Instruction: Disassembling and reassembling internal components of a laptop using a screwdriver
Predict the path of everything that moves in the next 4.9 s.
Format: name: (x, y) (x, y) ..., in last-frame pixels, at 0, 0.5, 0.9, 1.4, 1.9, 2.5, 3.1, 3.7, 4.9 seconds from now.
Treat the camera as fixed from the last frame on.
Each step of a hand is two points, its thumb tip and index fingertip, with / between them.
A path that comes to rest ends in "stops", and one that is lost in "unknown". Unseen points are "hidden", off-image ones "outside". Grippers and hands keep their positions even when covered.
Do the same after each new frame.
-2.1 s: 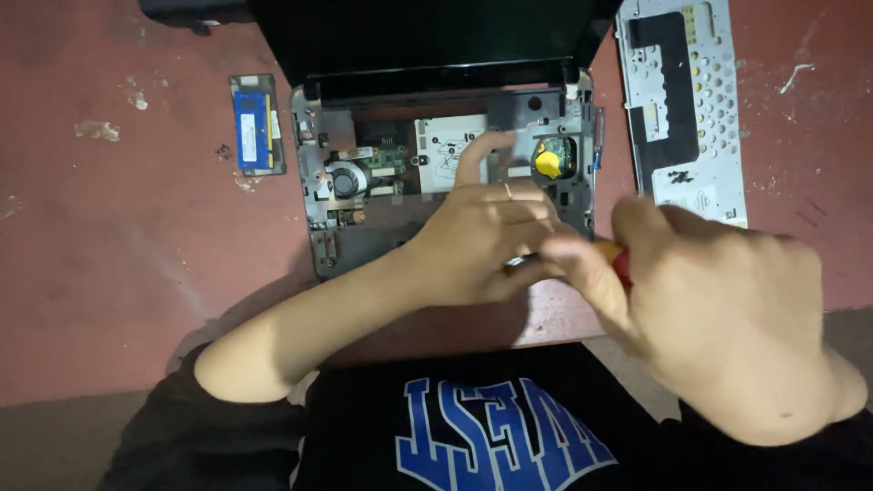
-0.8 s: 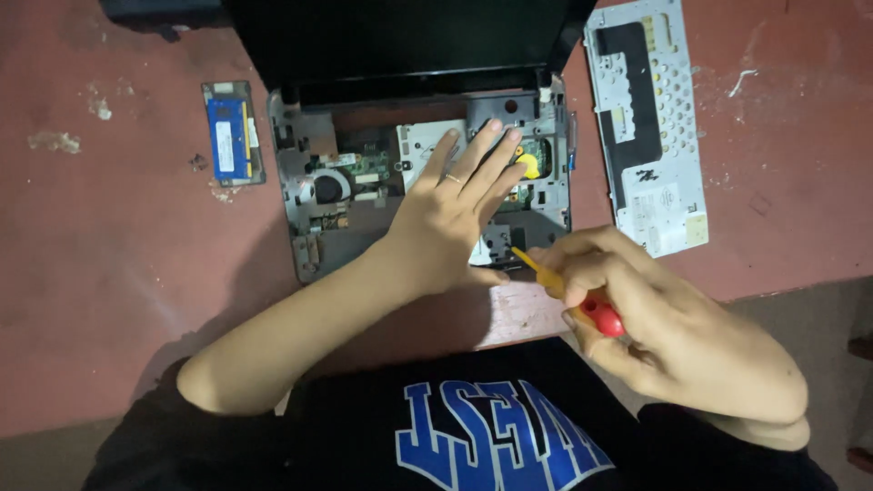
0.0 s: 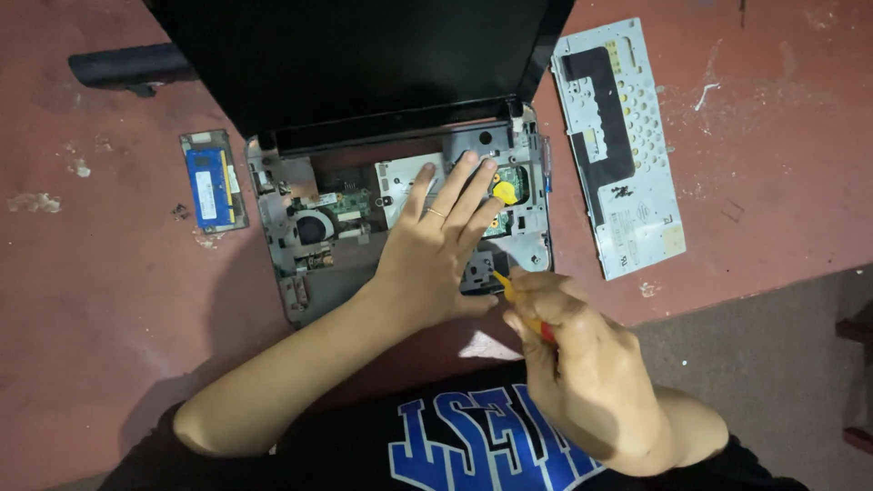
yellow screwdriver with red cap: (524, 303) (525, 298) (586, 279) (607, 251) (577, 223) (580, 206) stops
black laptop palmrest cover: (404, 229) (406, 224) (403, 224) (402, 225) (406, 224) (447, 204) (284, 238) (429, 235) (421, 229)
left hand: (501, 303)/(500, 196) (517, 310)/(503, 197) (512, 303)/(499, 199) (488, 304)/(498, 202) (488, 304)/(502, 206) (500, 342)/(477, 187) (262, 170)/outside (299, 325)/(292, 296) (295, 278)/(280, 293)
right hand: (519, 320)/(533, 310) (508, 305)/(543, 295) (564, 269)/(624, 258) (587, 238)/(627, 208) (576, 239)/(588, 218) (546, 275)/(539, 237) (448, 248)/(420, 208) (562, 224)/(579, 180) (564, 205)/(562, 178)

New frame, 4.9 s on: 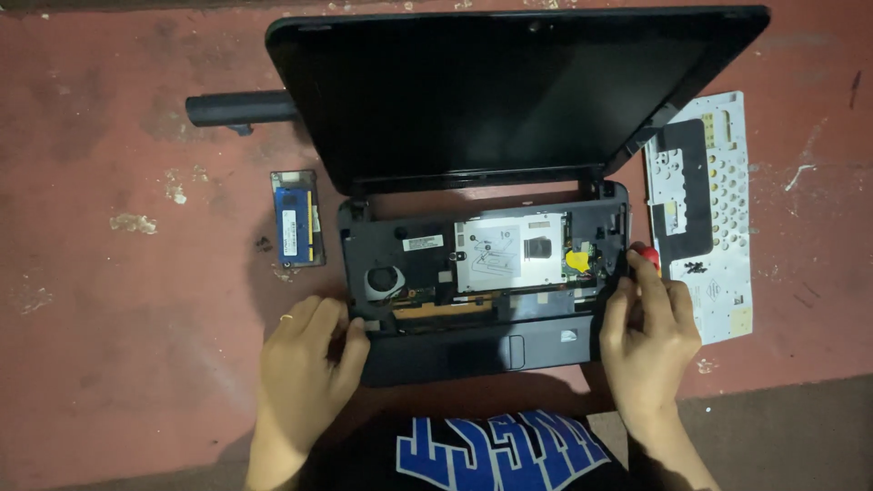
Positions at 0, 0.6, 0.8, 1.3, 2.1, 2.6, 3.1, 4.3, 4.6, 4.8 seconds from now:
black laptop palmrest cover: (484, 291) (485, 286) (483, 284) (486, 283) (482, 274) (482, 269) (479, 272) (476, 287) stops
left hand: (355, 325)/(341, 339) (353, 317)/(341, 327) (352, 316)/(340, 327) (361, 322)/(334, 306) (603, 258)/(633, 280) (633, 274)/(626, 277) (620, 267)/(620, 280) (418, 278)/(381, 208) stops
right hand: (633, 283)/(634, 256) (624, 279)/(625, 257) (627, 287)/(625, 255) (623, 313)/(630, 255) (628, 318)/(624, 293) (627, 316)/(621, 295) (622, 314)/(621, 300) (580, 239)/(605, 184) (585, 222)/(602, 176) (581, 221)/(600, 177)

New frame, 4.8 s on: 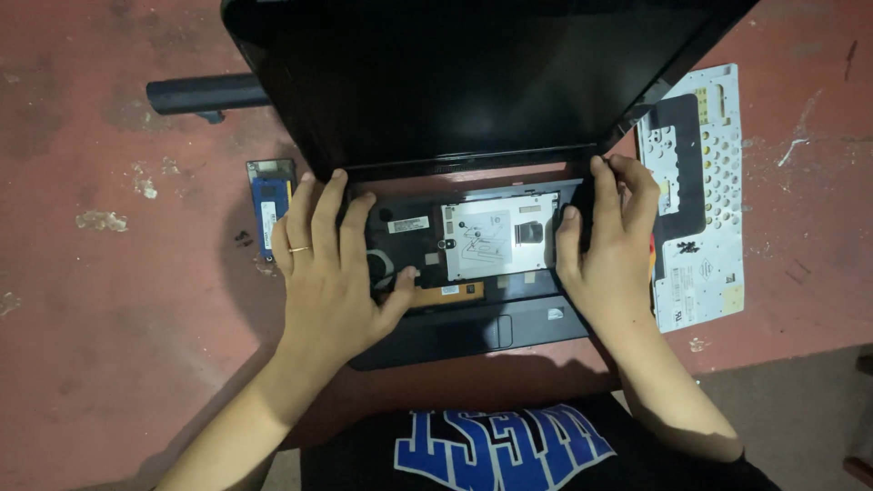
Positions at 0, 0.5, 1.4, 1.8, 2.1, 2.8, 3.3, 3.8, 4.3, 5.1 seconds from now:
left hand: (410, 266)/(370, 200) (412, 266)/(371, 194) (355, 364)/(377, 212) (369, 280)/(382, 215) (352, 370)/(380, 212) (378, 387)/(396, 300) (395, 380)/(415, 246) (388, 378)/(426, 218) (456, 351)/(431, 295) (458, 353)/(437, 308)
right hand: (577, 207)/(596, 161) (572, 211)/(595, 163) (605, 355)/(559, 192) (581, 352)/(537, 203) (589, 345)/(533, 206) (606, 332)/(506, 286) (587, 348)/(591, 215) (586, 311)/(554, 191) (504, 374)/(523, 266) (496, 363)/(511, 276)

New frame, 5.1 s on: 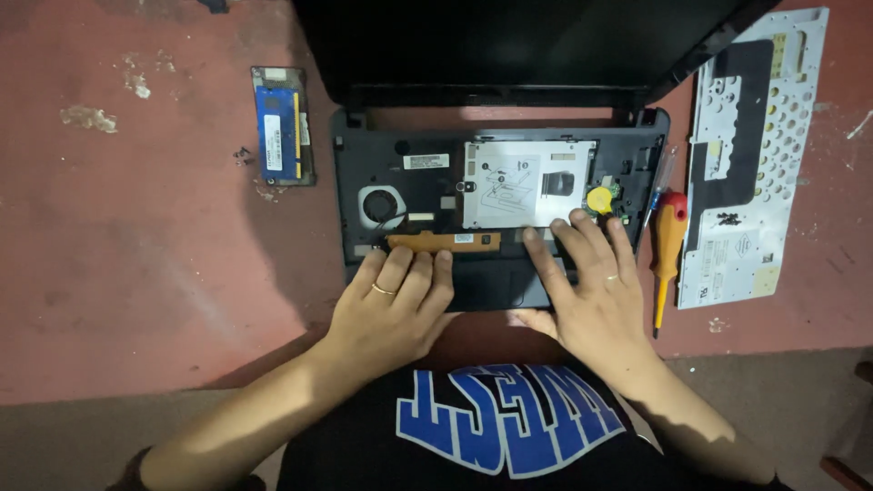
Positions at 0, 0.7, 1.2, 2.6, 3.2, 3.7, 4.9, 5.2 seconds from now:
left hand: (464, 307)/(447, 257) (480, 327)/(445, 248) (466, 316)/(508, 172) (442, 331)/(498, 166) (500, 307)/(499, 258) (510, 306)/(506, 256) (510, 310)/(502, 254) (580, 268)/(576, 170)
right hand: (503, 321)/(531, 231) (500, 338)/(521, 234) (583, 196)/(650, 129) (606, 300)/(652, 135) (544, 311)/(581, 252) (532, 304)/(568, 253) (561, 263)/(606, 213) (580, 277)/(632, 215)

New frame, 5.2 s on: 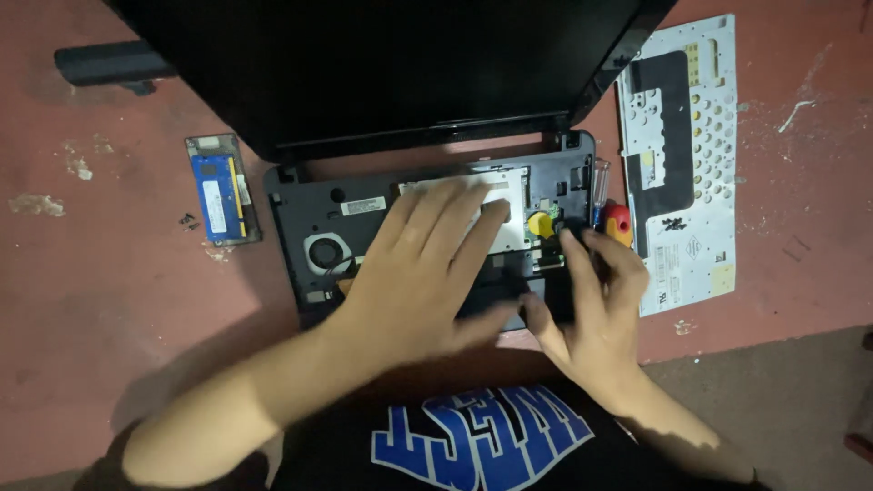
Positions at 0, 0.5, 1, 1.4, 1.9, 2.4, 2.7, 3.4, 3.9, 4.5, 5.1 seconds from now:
left hand: (516, 297)/(498, 206) (493, 163)/(500, 165) (501, 162)/(506, 152) (466, 170)/(502, 155) (481, 160)/(509, 152) (473, 163)/(509, 152) (476, 165)/(500, 160) (483, 182)/(508, 148) (470, 354)/(534, 180) (478, 352)/(502, 196) (399, 342)/(397, 315)
right hand: (524, 304)/(565, 239) (558, 330)/(572, 302) (564, 320)/(581, 294) (555, 308)/(570, 283) (581, 169)/(593, 127) (578, 161)/(577, 127) (575, 159)/(580, 126) (560, 295)/(583, 124) (551, 333)/(571, 153) (547, 317)/(577, 177) (526, 328)/(540, 298)

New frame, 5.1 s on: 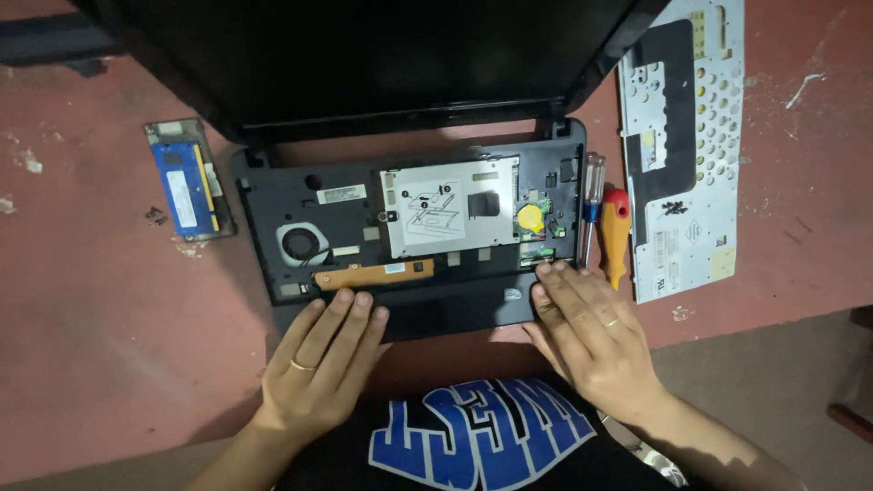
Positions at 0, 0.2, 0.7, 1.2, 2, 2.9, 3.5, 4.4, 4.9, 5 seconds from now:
tiny black screw: hidden hidden hidden hidden hidden hidden (686, 216) (717, 243) (617, 188) (583, 196)
left hand: (388, 341)/(385, 313) (391, 342)/(386, 315) (388, 329)/(387, 314) (404, 344)/(384, 320) (298, 362)/(241, 197) (312, 348)/(265, 163) (325, 330)/(259, 172) (326, 331)/(258, 173) (340, 330)/(245, 161) (339, 331)/(243, 163)
right hand: (521, 322)/(535, 292) (521, 322)/(537, 290) (526, 358)/(542, 298) (506, 218)/(547, 144) (612, 228)/(543, 161) (691, 269)/(719, 206) (686, 226)/(702, 206) (726, 242)/(739, 237) (631, 192)/(628, 188) (584, 203)/(591, 191)

